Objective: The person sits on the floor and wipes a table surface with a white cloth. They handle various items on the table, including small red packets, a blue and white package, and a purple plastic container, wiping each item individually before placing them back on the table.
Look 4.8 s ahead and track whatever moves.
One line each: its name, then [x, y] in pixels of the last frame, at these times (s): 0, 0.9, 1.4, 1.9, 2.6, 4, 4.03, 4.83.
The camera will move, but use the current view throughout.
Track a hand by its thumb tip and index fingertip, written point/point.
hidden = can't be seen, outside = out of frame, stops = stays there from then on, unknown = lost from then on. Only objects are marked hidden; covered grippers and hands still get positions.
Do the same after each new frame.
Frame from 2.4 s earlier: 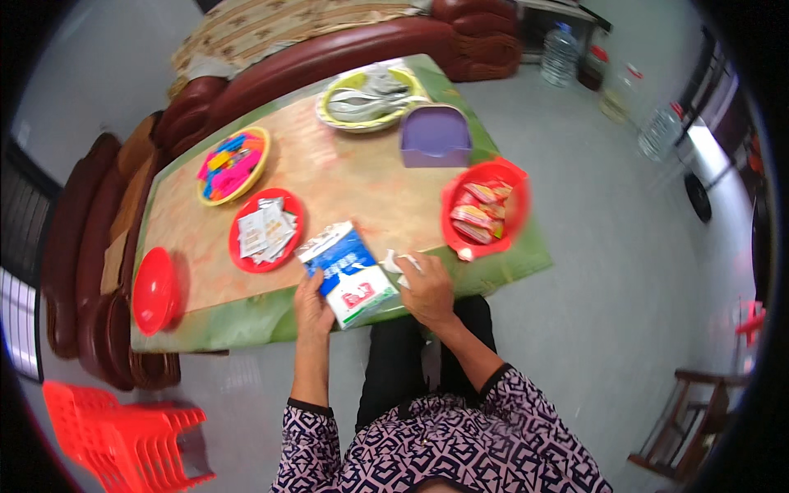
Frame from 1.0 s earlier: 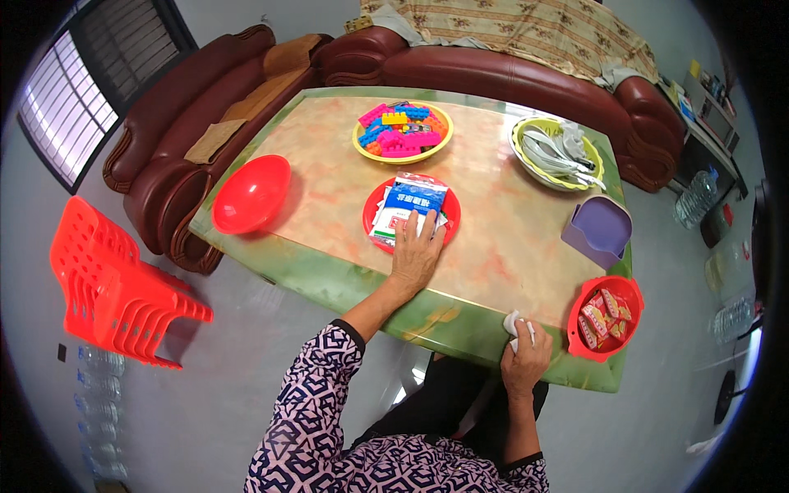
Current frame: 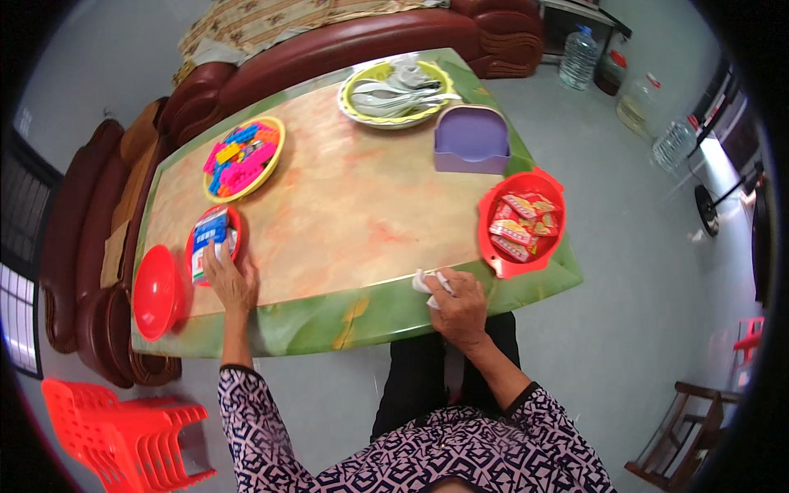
white cloth: [428, 285] [434, 293] [427, 285] [434, 280] [439, 284] [436, 285] [428, 284] [462, 248]
red plate of white sachets: [215, 245] [214, 247] [214, 247] [214, 247] [219, 241] [195, 238] stops
red basket of red snack packets: [521, 223] [498, 218] [272, 254] [254, 268] [234, 257] stops
large empty red bowl: [157, 292] [157, 292] [157, 292] [157, 292] [157, 292] [157, 292] [154, 307] [307, 272]
left hand: [242, 258]/[225, 240] [460, 239]/[465, 229] [276, 279]/[278, 269] [262, 288]/[265, 280] [232, 254]/[232, 252] [169, 307]/[185, 301] [170, 312]/[182, 306] [276, 332]/[282, 314]
right hand: [435, 300]/[431, 278] [431, 308]/[426, 286] [441, 298]/[431, 277] [447, 294]/[436, 276] [451, 297]/[441, 278] [448, 298]/[439, 279] [446, 298]/[437, 279] [466, 270]/[467, 245]

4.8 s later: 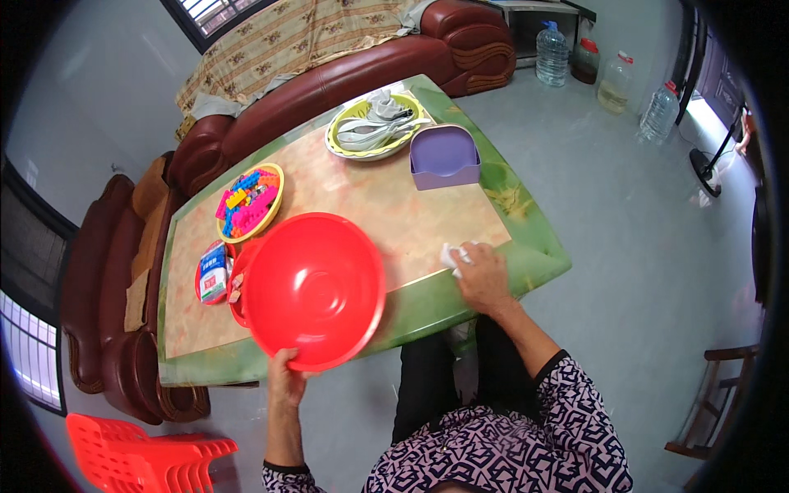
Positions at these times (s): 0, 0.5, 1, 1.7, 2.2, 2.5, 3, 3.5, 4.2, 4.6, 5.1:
white cloth: [451, 256] [513, 198] [483, 155] [500, 235] [501, 186] [506, 156] [432, 282] [426, 240] [423, 263] [450, 281] [419, 255]
large empty red bowl: [313, 291] [327, 252] [310, 223] stops
stack of purple square plates: [444, 152] [444, 152] [447, 153] [463, 242] [393, 246] [420, 285] [442, 275] [436, 274] [449, 279] [447, 273] [449, 272]
purple rectangular plastic holder: [445, 175] [445, 175] [448, 177] [463, 270] [461, 197] [447, 179] stops
left hand: [291, 347]/[297, 333] [307, 304]/[319, 299] [284, 268]/[305, 271] [445, 229]/[438, 217] [364, 238]/[361, 238] [398, 279]/[392, 270] [400, 265]/[406, 263] [392, 264]/[411, 278] [407, 262]/[416, 263] [402, 261]/[409, 265] [399, 263]/[413, 264]
right hand: [458, 276]/[455, 253] [514, 209]/[515, 199] [478, 166]/[483, 165] [497, 244]/[499, 235] [497, 195]/[501, 193] [499, 162]/[505, 153] [448, 306]/[435, 284] [434, 258]/[431, 244] [434, 274]/[429, 267] [465, 303]/[464, 295] [426, 278]/[424, 265]

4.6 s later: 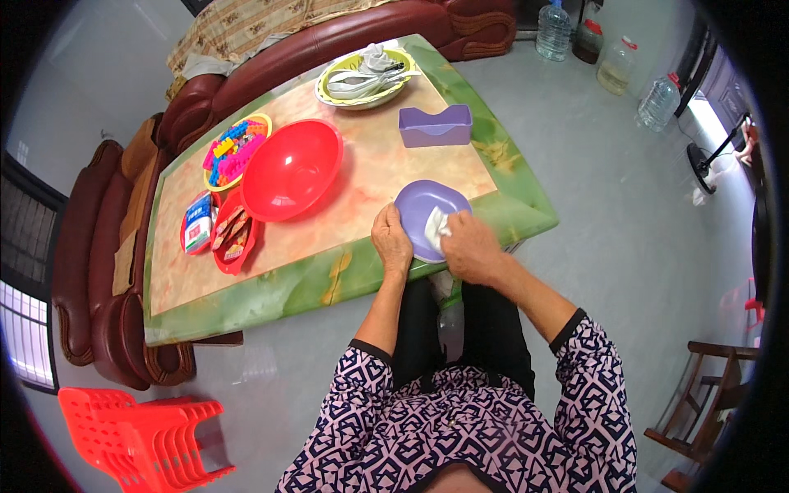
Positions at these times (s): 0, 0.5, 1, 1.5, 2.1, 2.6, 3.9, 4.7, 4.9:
white cloth: [436, 228] [406, 200] [425, 241] [493, 146] [474, 153] [513, 234] [491, 233] [446, 287] [466, 232]
stack of purple square plates: [433, 219] [435, 219] [432, 221] [387, 229] [381, 227] stops
purple rectangular plastic holder: [435, 127] [435, 127] [435, 127] [435, 127] [447, 150] [480, 242] [473, 261] [473, 258] [477, 284]
left hand: [388, 206]/[395, 212] [385, 207]/[399, 211] [390, 197]/[398, 208] [358, 206]/[356, 214] [377, 202]/[361, 181] [443, 232]/[482, 238] [452, 276]/[459, 254] [448, 281]/[451, 257] [458, 285]/[457, 263]
right hand: [450, 251]/[450, 244] [412, 224]/[411, 211] [424, 255]/[431, 241] [480, 160]/[488, 146] [487, 159]/[477, 154] [528, 238]/[521, 224] [484, 249]/[489, 241] [468, 296]/[460, 277] [482, 249]/[474, 231]

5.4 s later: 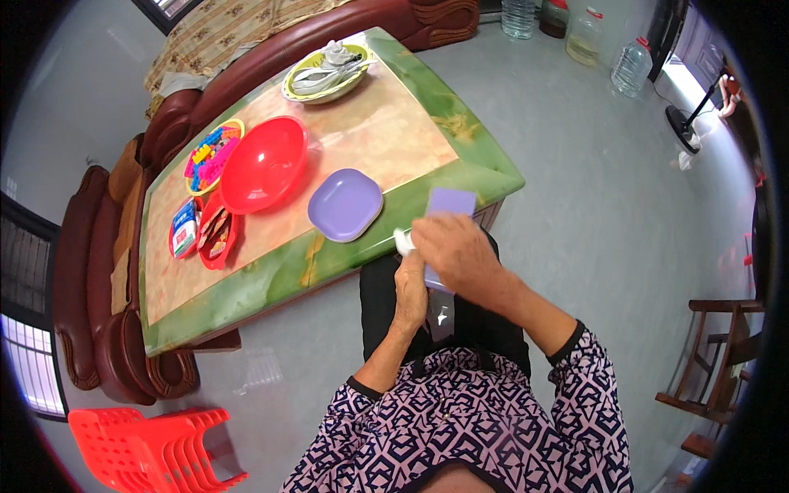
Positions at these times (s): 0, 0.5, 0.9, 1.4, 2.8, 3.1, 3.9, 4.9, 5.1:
white cloth: [404, 242] [478, 201] [474, 196] [472, 182] [455, 240] [457, 198] [468, 250] [443, 249] [439, 241]
purple rectangular plastic holder: [448, 234] [452, 253] [451, 254] [433, 241] [424, 236] [436, 228] [426, 230] [436, 244] [440, 246]
left hand: [413, 251]/[429, 242] [426, 260]/[433, 235] [429, 261]/[433, 240] [426, 240]/[432, 226] [417, 236]/[431, 218] [433, 239]/[435, 208] [419, 225]/[420, 202] [423, 226]/[420, 208] [429, 227]/[421, 208]
right hand: [431, 249]/[423, 234] [474, 191]/[460, 190] [467, 202]/[454, 192] [468, 168]/[456, 156] [469, 252]/[459, 230] [460, 214]/[445, 210] [471, 254]/[462, 234] [467, 263]/[464, 252] [449, 230]/[454, 222]

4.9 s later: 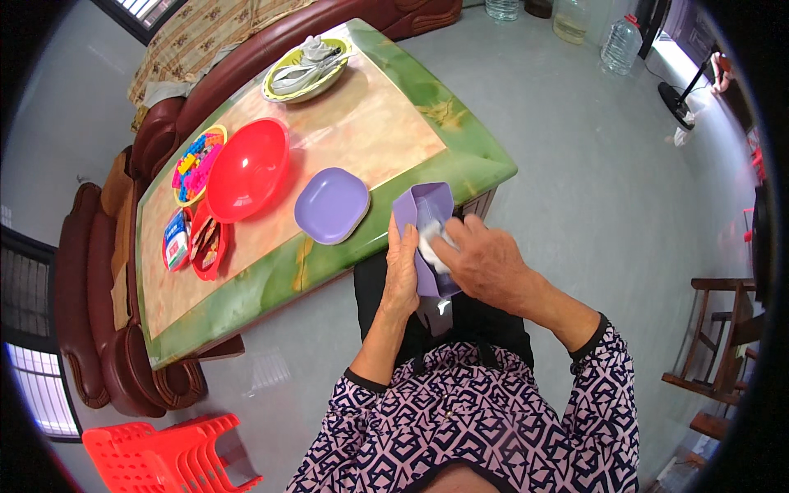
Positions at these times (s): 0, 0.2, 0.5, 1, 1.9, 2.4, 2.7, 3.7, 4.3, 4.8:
white cloth: [433, 244] [428, 237] [420, 226] [407, 207] [436, 203] [430, 302] [406, 220] [423, 248] [422, 260] [422, 256]
purple rectangular plastic holder: [425, 239] [429, 241] [430, 239] [424, 241] [407, 236] [421, 243] [396, 230] [391, 228] [376, 226] [389, 222]
left hand: [410, 222]/[406, 202] [416, 223]/[408, 202] [415, 224]/[411, 207] [385, 230]/[415, 216] [378, 228]/[392, 203] [383, 225]/[399, 204] [357, 223]/[377, 200] [365, 218]/[371, 195] [362, 223]/[382, 208] [391, 233]/[406, 219]
right hand: [459, 258]/[455, 246] [439, 224]/[443, 215] [445, 254]/[445, 249] [412, 226]/[412, 210] [418, 237]/[419, 221] [448, 295]/[442, 293] [426, 249]/[416, 237] [441, 271]/[435, 261] [420, 282]/[419, 252] [414, 282]/[415, 257]

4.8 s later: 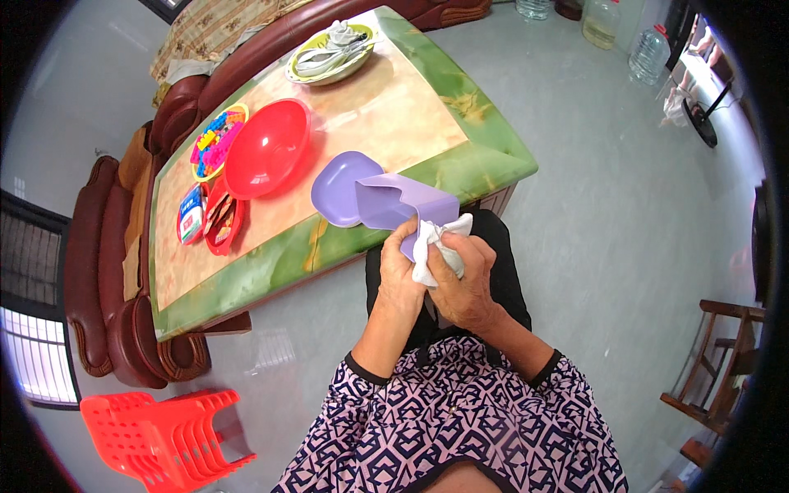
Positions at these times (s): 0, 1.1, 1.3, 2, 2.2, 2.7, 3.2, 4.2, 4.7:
white cloth: [436, 245] [480, 210] [472, 211] [477, 198] [438, 212] [429, 192] [447, 200] [432, 254] [459, 184]
purple rectangular plastic holder: [406, 210] [441, 210] [439, 211] [446, 223] [434, 217] [432, 234] [444, 244] [446, 251] [440, 245]
left hand: [407, 221]/[423, 208] [441, 213]/[408, 201] [438, 210]/[424, 200] [444, 209]/[450, 212] [425, 206]/[438, 205] [408, 206]/[425, 197] [402, 219]/[425, 204] [457, 271]/[457, 257] [424, 257]/[434, 236]
right hand: [426, 271]/[429, 246] [473, 227]/[479, 200] [468, 226]/[474, 198] [470, 214]/[474, 189] [445, 241]/[445, 210] [441, 224]/[434, 192] [455, 225]/[446, 193] [460, 264]/[437, 244] [475, 192]/[448, 187]

